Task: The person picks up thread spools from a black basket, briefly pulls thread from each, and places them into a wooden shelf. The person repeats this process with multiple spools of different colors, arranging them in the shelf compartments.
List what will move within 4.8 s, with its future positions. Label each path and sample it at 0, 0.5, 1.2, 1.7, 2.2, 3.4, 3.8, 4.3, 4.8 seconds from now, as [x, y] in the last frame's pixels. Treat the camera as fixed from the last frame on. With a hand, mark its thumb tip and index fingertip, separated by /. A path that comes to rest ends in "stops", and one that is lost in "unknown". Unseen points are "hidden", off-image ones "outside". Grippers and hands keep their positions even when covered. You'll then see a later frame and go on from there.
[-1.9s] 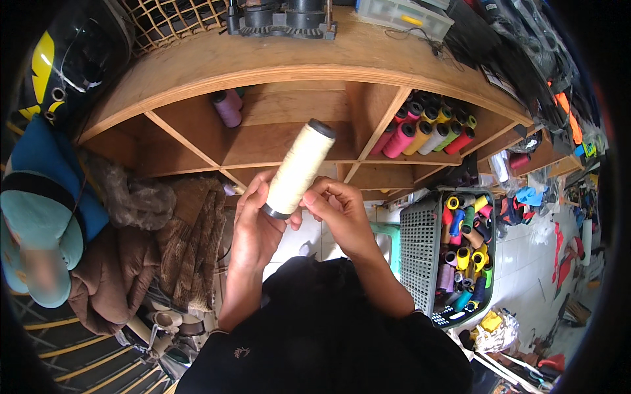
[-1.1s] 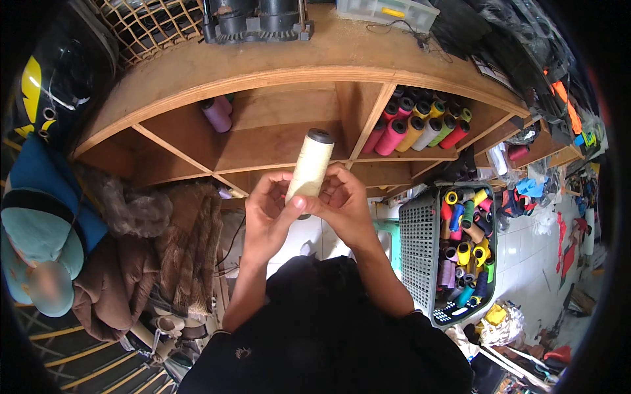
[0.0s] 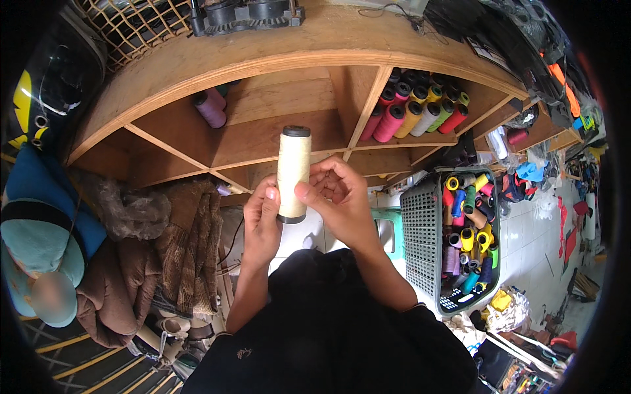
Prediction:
cream thread spool: [294, 173] [278, 173] [278, 166] [280, 164] [283, 166] [369, 213] [373, 214] [394, 210] [429, 218]
left hand: [268, 188]/[293, 179] [249, 181]/[284, 178] [265, 187]/[280, 170] [278, 188]/[276, 169] [273, 186]/[281, 170] [374, 218]/[368, 197] [379, 217]/[371, 200] [399, 215]/[392, 198] [432, 218]/[428, 209]
right hand: [299, 189]/[303, 174] [302, 191]/[303, 177] [288, 200]/[294, 168] [288, 210]/[296, 166] [287, 209]/[295, 168] [418, 229]/[430, 219] [415, 223]/[417, 218] [434, 226]/[435, 224] [472, 249]/[476, 244]

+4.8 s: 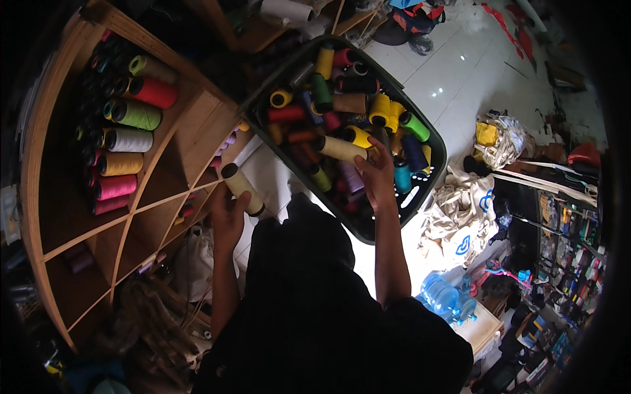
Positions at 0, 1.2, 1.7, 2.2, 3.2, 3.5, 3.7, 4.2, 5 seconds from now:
cream thread spool: [244, 190] [313, 140] [240, 141] [201, 193] [137, 269] [142, 268] [149, 265] [131, 286] [122, 296]
cream thread spool: [342, 149] hidden [314, 149] hidden hidden hidden hidden hidden hidden
left hand: [243, 192]/[239, 179] [311, 138]/[310, 128] [225, 140]/[236, 130] [178, 200]/[199, 160] [122, 269]/[131, 244] [126, 276]/[134, 249] [136, 273]/[136, 251] [126, 291]/[124, 277] [118, 297]/[116, 288]
right hand: [357, 158]/[363, 144] [317, 168]/[320, 145] [347, 152]/[351, 125] [292, 157]/[293, 136] [342, 139]/[342, 123] [277, 165]/[280, 153] [173, 257]/[163, 230] [136, 287]/[139, 284] [118, 297]/[122, 295]

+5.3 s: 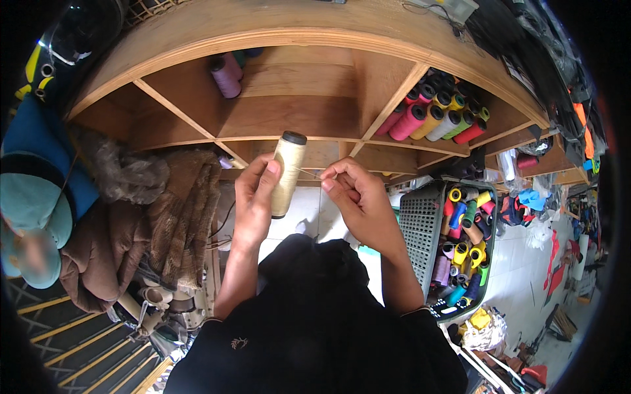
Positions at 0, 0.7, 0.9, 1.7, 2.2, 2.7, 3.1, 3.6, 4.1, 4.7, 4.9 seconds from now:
cream thread spool: [286, 174] [276, 165] [280, 164] [274, 161] [281, 169] [291, 174] [294, 170] [287, 178] [273, 159] [299, 107] [289, 67]
left hand: [274, 161]/[288, 159] [258, 158]/[281, 160] [265, 159]/[284, 158] [270, 160]/[277, 155] [263, 162]/[291, 160] [275, 166]/[299, 165] [294, 171]/[290, 162] [313, 193]/[289, 162] [272, 159]/[270, 151] [300, 121]/[285, 108] [297, 77]/[280, 72]
right hand: [326, 184]/[329, 186] [323, 176]/[322, 183] [326, 173]/[329, 178] [325, 178]/[330, 176] [314, 167]/[310, 170] [310, 173]/[312, 175] [322, 166]/[327, 157] [313, 183]/[297, 161] [330, 181]/[337, 175] [294, 132]/[305, 109] [284, 87]/[295, 71]

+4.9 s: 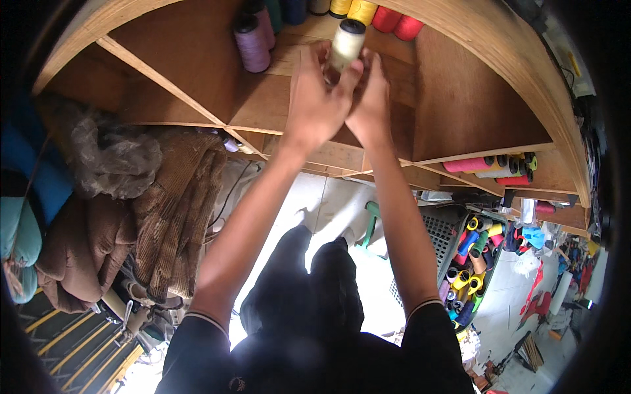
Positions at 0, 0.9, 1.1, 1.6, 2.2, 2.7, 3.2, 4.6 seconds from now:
cream thread spool: [345, 47] [318, 39] [279, 56] [240, 66] [322, 21] hidden hidden hidden
left hand: [359, 66]/[331, 51] [344, 64]/[308, 34] [319, 93]/[269, 69] [282, 88]/[235, 77] [361, 45]/[315, 30] [350, 24]/[338, 9] [336, 12]/[331, 9] [341, 233]/[339, 226]
right hand: [332, 72]/[349, 54] [320, 38]/[325, 30] [277, 82]/[292, 60] [250, 81]/[257, 62] [314, 39]/[326, 22] [327, 14]/[336, 8] [333, 21]/[331, 20] [381, 255]/[384, 248]

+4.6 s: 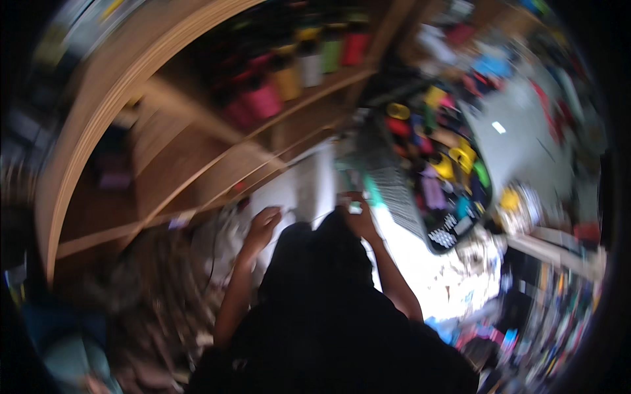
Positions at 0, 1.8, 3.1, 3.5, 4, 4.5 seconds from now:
cream thread spool: hidden [129, 104] [160, 229] [143, 187] hidden hidden
blue thread spool: hidden hidden hidden [137, 128] [171, 129] [149, 119]
left hand: [280, 216]/[280, 210] [142, 111]/[122, 118] [168, 235]/[150, 237] [146, 189]/[129, 187] [117, 124]/[104, 125] [168, 177]/[165, 181]
right hand: [342, 205]/[342, 196] [386, 174]/[386, 170] [117, 111]/[112, 103] [144, 101]/[136, 80] [127, 109]/[128, 111] [122, 106]/[124, 107]

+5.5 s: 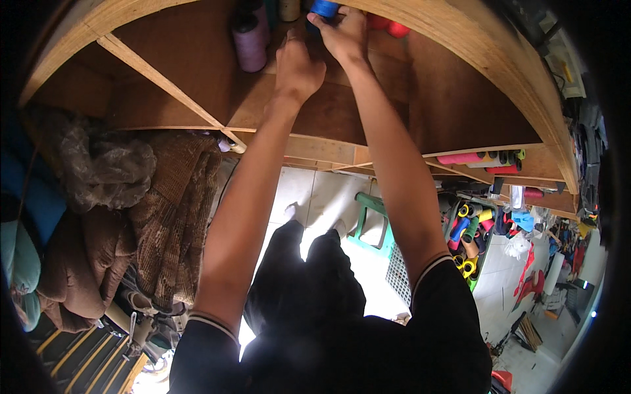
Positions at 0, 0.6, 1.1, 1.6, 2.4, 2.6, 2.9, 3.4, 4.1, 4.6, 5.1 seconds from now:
cream thread spool: hidden hidden hidden hidden hidden hidden [463, 252] [465, 238] [430, 222] [393, 209] [370, 198]
blue thread spool: [323, 11] [313, 9] [350, 213] [448, 268] hidden hidden hidden hidden hidden hidden hidden
left hand: [318, 53]/[304, 29] [312, 43]/[300, 25] [293, 155]/[293, 148] [275, 215]/[274, 214] [303, 244]/[299, 245] [315, 241]/[312, 243] [382, 237]/[377, 231] [460, 248]/[456, 240] [417, 259]/[417, 224] [383, 251]/[380, 216] [355, 237]/[353, 206]
right hand: [301, 17]/[315, 5] [291, 10]/outside [329, 218]/[367, 188] [443, 271]/[452, 273] [430, 241]/[430, 235] [429, 242]/[432, 236] [477, 254]/[475, 245] [476, 252]/[481, 221] [425, 247]/[427, 212] [408, 245]/[415, 235] [388, 241]/[384, 226]

